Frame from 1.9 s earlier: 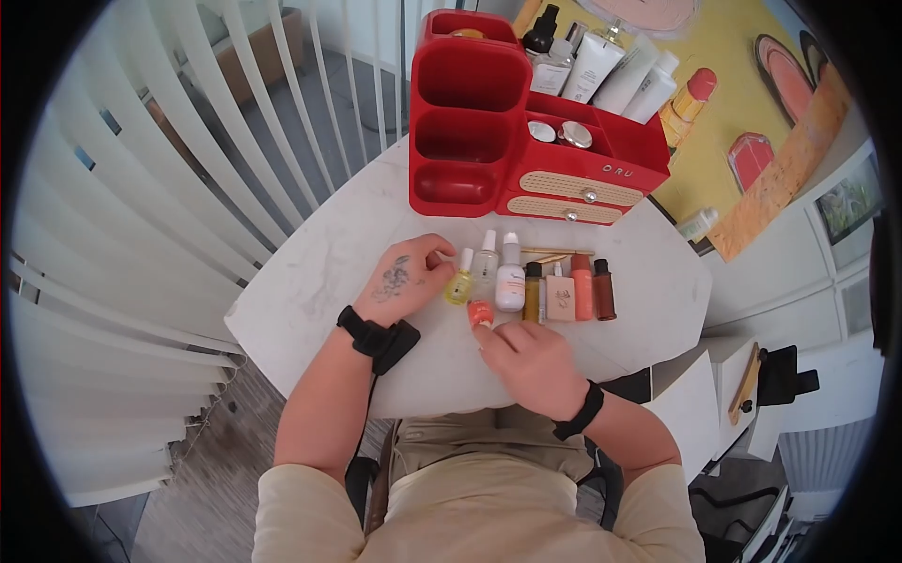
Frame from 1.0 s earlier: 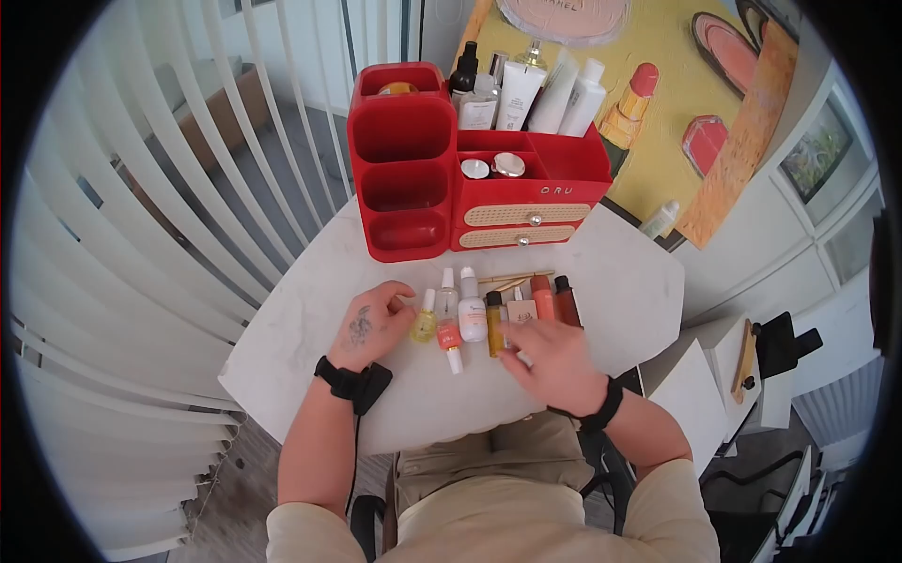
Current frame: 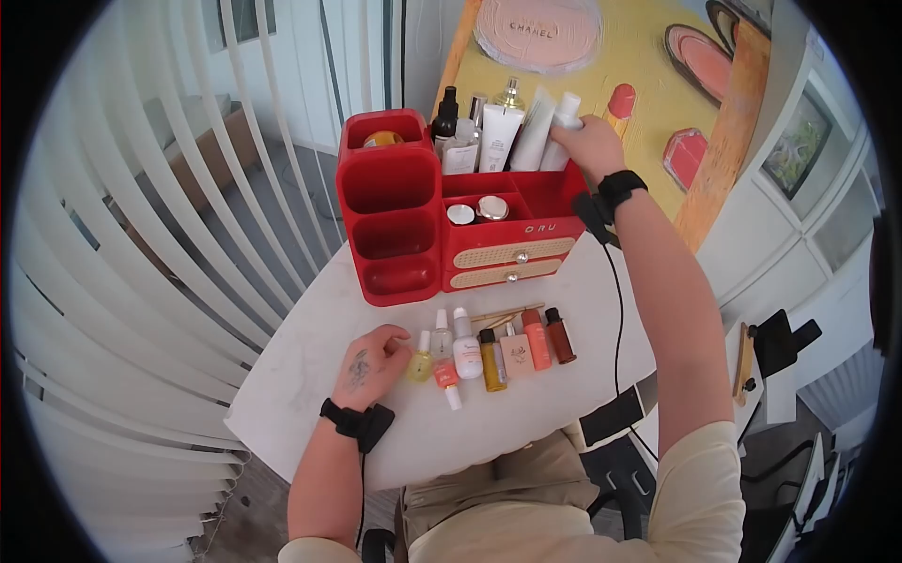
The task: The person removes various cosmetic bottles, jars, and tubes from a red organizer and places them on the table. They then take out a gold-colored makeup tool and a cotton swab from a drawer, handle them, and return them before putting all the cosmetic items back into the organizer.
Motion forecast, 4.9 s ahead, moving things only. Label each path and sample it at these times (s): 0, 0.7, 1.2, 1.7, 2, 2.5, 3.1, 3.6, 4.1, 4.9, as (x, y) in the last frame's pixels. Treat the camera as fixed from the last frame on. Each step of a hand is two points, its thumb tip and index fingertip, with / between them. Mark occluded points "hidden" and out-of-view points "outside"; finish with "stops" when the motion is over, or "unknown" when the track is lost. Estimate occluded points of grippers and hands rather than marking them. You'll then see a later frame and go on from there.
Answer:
white lotion bottle: (561, 135) (648, 213) (586, 328) stops
large white tube: (533, 131) (533, 131) (533, 131) (533, 131) (532, 133) (625, 146) (518, 416) stops
yellow nail oil bottle: (420, 362) (420, 362) (420, 362) (420, 362) (420, 362) (420, 362) (420, 362) (420, 362) (422, 349) (517, 324)
left hand: (405, 352)/(402, 338) (403, 349)/(405, 340) (403, 348)/(405, 340) (402, 350)/(403, 339) (401, 349)/(402, 340) (402, 347)/(402, 339) (407, 344)/(407, 337) (403, 348)/(405, 338) (431, 360)/(417, 333) (508, 328)/(518, 312)
right hand: (554, 131)/(574, 134) (678, 183)/(662, 186) (595, 303)/(590, 293) (609, 220)/(614, 206) (540, 106)/(559, 119) (671, 157)/(654, 165) (562, 415)/(545, 420) (643, 366)/(640, 351) (638, 325)/(636, 314) (638, 331)/(638, 319)

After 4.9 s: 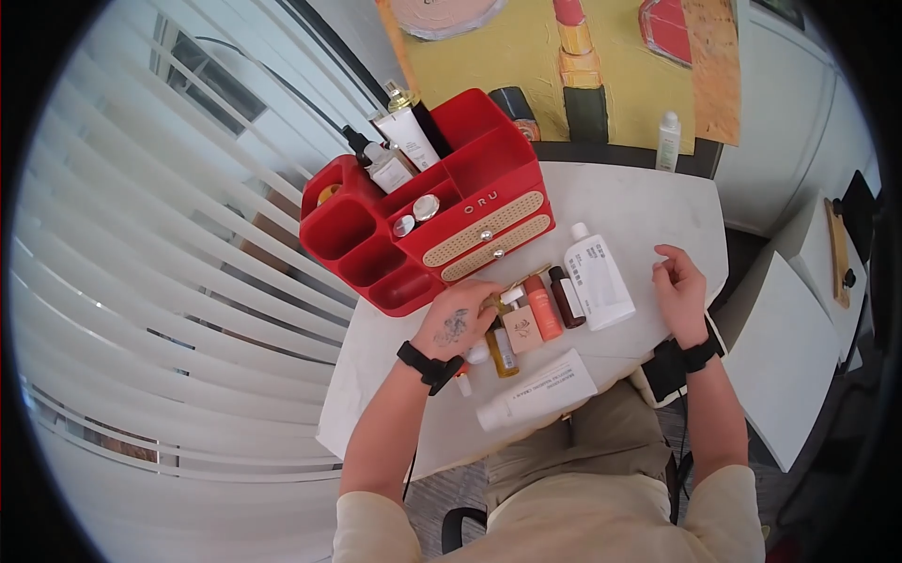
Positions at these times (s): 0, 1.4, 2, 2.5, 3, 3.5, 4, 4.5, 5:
white tube with gold cap: (409, 138) (411, 139) (348, 157) (409, 366) (426, 360) (433, 345) stops
left hand: (491, 309)/(498, 291) (394, 127)/(391, 107) (286, 140)/(288, 140) (386, 334)/(392, 335) (427, 390)/(412, 370) (443, 375)/(428, 352) (391, 340)/(399, 341) (371, 337)/(384, 337) (376, 339)/(388, 337)
right hand: (659, 266)/(657, 251) (657, 269)/(655, 254) (659, 268)/(656, 253) (661, 267)/(657, 253) (661, 269)/(657, 254) (661, 270)/(657, 256) (663, 263)/(658, 254) (500, 258)/(509, 265) (474, 250)/(482, 268)

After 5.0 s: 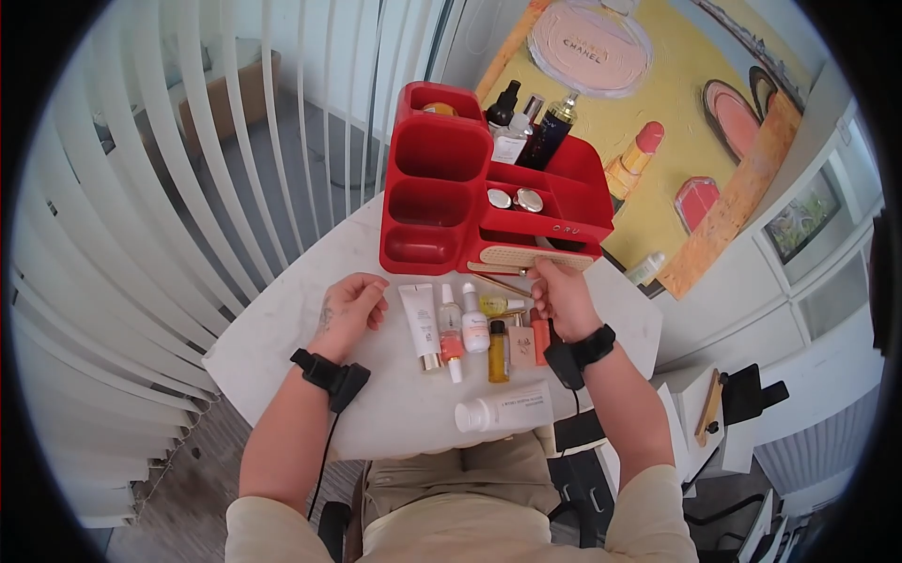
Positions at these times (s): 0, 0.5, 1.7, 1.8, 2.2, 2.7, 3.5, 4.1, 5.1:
red drawer with woven front: (536, 258) (543, 305) (523, 305) (523, 305) (523, 305) (523, 305) (540, 246) stops
round jar with black lid: hidden (573, 278) (554, 291) (476, 353) (381, 375) (397, 365) stops
navy bottle with gold pump: (551, 134) (551, 134) (551, 134) (551, 134) (551, 134) (551, 134) (551, 134) (550, 133) (501, 306)
left hand: (378, 284)/(387, 289) (380, 286)/(388, 291) (377, 287)/(385, 291) (373, 285)/(381, 289) (352, 273)/(361, 275) (363, 278)/(371, 280) stops
right hand: (541, 260)/(533, 278) (551, 313)/(537, 329) (554, 323)/(569, 248) (482, 383)/(472, 306) (393, 404)/(365, 354) (504, 343)/(517, 334) (548, 273)/(548, 268) (551, 124)/(572, 107) (547, 298)/(535, 297)

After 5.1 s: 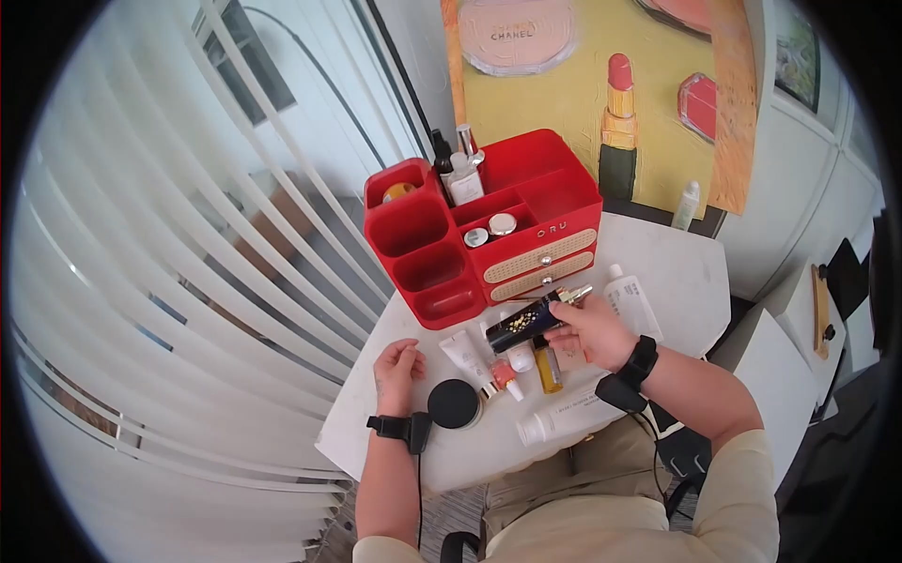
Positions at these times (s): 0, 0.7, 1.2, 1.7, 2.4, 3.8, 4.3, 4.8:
navy bottle with gold pump: (530, 322) (500, 312) stops
black spray bottle: (443, 155) (443, 155) (443, 155) (439, 152) (446, 156) (502, 293) (517, 304) (526, 306)
frosted bottle with white cap: (464, 182) (464, 182) (464, 182) (464, 182) (464, 178) (525, 334) (538, 353) (535, 342)
shiny silver bottle: (471, 151) (471, 151) (471, 151) (471, 151) (476, 154) (555, 324) stops
left hand: (410, 347)/(417, 343) (404, 333)/(408, 325) (469, 161)/(455, 104) (455, 181)/(421, 141) (465, 186)/(436, 157) (527, 309)/(495, 294) (534, 339)/(499, 304) (540, 352)/(516, 305)
right hand: (553, 304)/(551, 304) (680, 251)/(665, 247) (692, 246)/(676, 240) (680, 244)/(671, 233) (482, 192)/(477, 154) (539, 325)/(546, 315) (545, 325)/(561, 312) (560, 323)/(574, 299)

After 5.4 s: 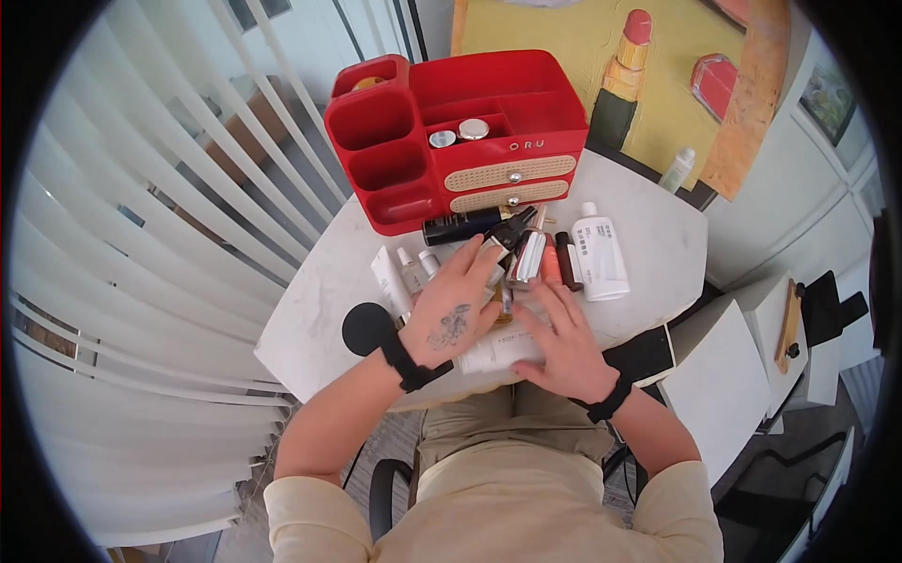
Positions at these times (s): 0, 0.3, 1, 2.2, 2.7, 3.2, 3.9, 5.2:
frosted bottle with white cap: (496, 276) (472, 302) stops
small red jar with silver lid: (474, 129) (474, 129) (474, 129) (470, 110) (449, 246) stops
small blue jar with silver lid: (443, 139) (443, 139) (443, 139) (443, 139) (443, 139) (440, 138) (436, 116) (415, 286)
left hand: (493, 305)/(494, 246) (397, 346)/(373, 296) (376, 355)/(342, 312) (299, 255)/(316, 245) (304, 254)/(320, 245) (309, 255)/(323, 245) unknown
right hand: (521, 367)/(518, 312) (518, 362)/(515, 312) (530, 366)/(535, 323) (451, 104)/(464, 90) (439, 254)/(428, 236) (435, 135)/(456, 117) (434, 118)/(434, 101) (667, 293)/(665, 283)

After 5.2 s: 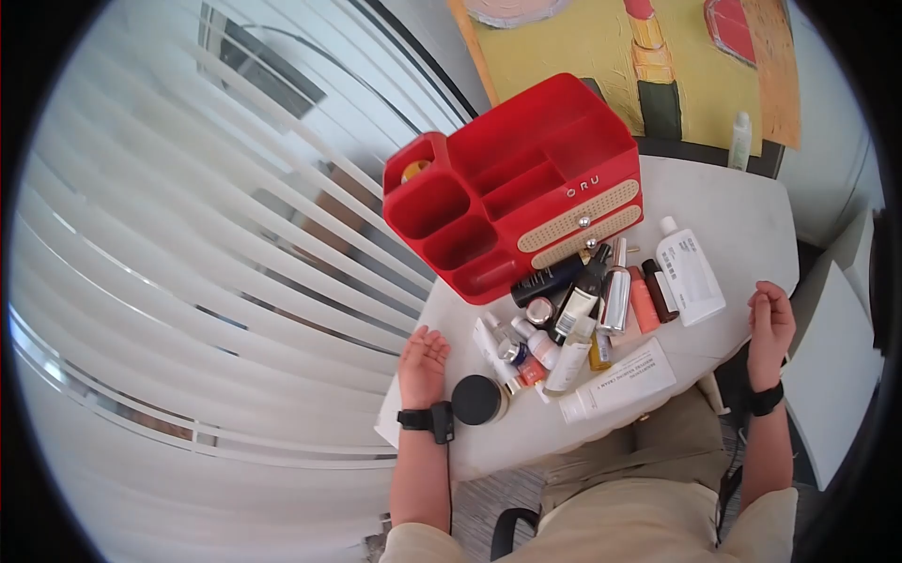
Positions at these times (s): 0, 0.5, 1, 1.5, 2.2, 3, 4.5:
round amber jar: (414, 172) (414, 172) hidden hidden (416, 157) (489, 303) (495, 307)
left hand: (419, 340)/(425, 327) (378, 239)/(373, 222) (425, 157)/(402, 173) (433, 156)/(417, 171) (432, 150)/(416, 163) (497, 306)/(479, 282) (407, 335)/(421, 331)

